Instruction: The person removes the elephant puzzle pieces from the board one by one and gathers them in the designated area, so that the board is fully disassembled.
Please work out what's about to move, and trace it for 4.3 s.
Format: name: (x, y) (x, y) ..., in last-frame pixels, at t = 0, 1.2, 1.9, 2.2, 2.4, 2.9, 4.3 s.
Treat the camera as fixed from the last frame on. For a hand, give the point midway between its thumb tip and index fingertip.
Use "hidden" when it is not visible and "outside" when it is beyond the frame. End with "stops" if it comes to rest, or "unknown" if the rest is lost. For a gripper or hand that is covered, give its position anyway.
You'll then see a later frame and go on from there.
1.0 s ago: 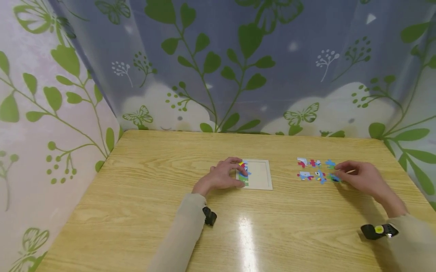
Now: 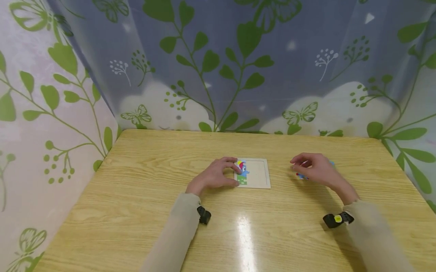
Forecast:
right hand: (288, 164) (254, 164) (246, 166) (245, 166) (244, 166) (245, 165) (244, 161)

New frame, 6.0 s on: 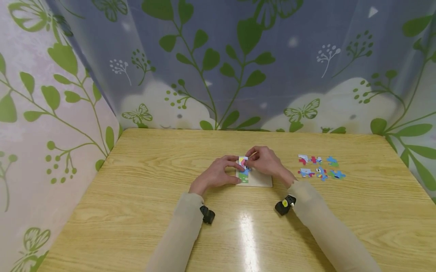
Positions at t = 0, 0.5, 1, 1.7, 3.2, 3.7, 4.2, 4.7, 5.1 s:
yellow and red puzzle piece: (243, 161) (243, 161) (243, 161) (247, 161) (276, 172) (287, 178) (297, 182) (307, 187) (309, 188)
right hand: (245, 159) (245, 159) (244, 158) (248, 158) (276, 167) (287, 173) (297, 176) (306, 181) (308, 182)

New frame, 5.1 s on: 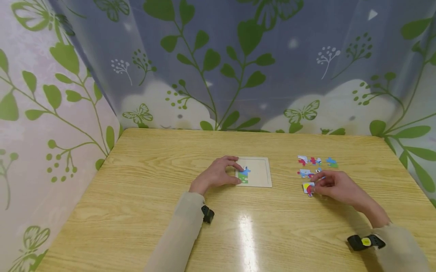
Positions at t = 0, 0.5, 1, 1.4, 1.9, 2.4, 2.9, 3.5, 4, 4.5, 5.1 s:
right hand: (307, 182) (306, 183) (305, 181) (293, 174) (273, 171) (264, 167) (255, 165) (249, 166) stops

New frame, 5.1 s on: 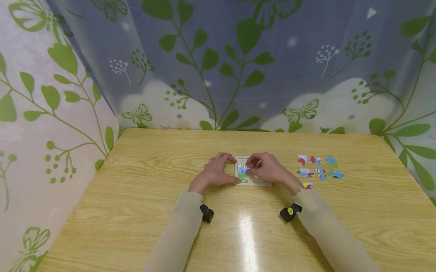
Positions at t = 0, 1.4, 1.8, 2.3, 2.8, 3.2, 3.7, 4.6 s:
light blue puzzle piece: (243, 169) (242, 169) (242, 169) (242, 169) (243, 170) (247, 170) (256, 172) (273, 176)
right hand: (246, 167) (245, 166) (245, 166) (245, 166) (247, 167) (250, 167) (258, 169) (275, 173)

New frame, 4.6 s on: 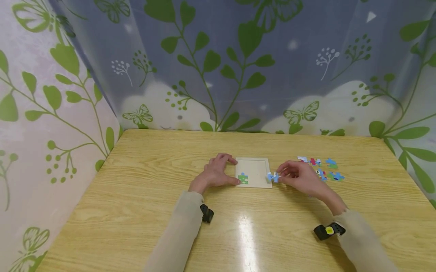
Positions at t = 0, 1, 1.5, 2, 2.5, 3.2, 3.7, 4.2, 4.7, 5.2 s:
light blue puzzle piece: (273, 178) (297, 180) (309, 183) (322, 188) (328, 192) stops
right hand: (275, 174) (298, 177) (310, 180) (321, 183) (326, 186) (325, 186) (321, 182) (305, 179) (284, 175) (266, 171)

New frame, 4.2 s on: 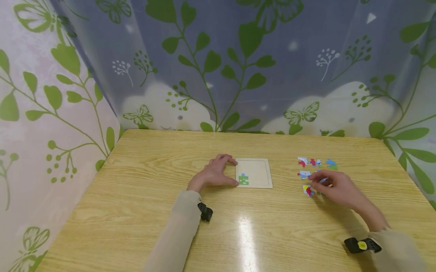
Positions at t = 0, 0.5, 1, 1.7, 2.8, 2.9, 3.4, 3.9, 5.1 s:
green puzzle piece: (244, 181) (244, 181) (244, 181) (244, 181) (244, 181) (244, 181) (244, 179) (245, 179) (273, 180)
right hand: (305, 180) (284, 175) (267, 172) (253, 173) (247, 178) (247, 178) (246, 176) (247, 175) (275, 175)

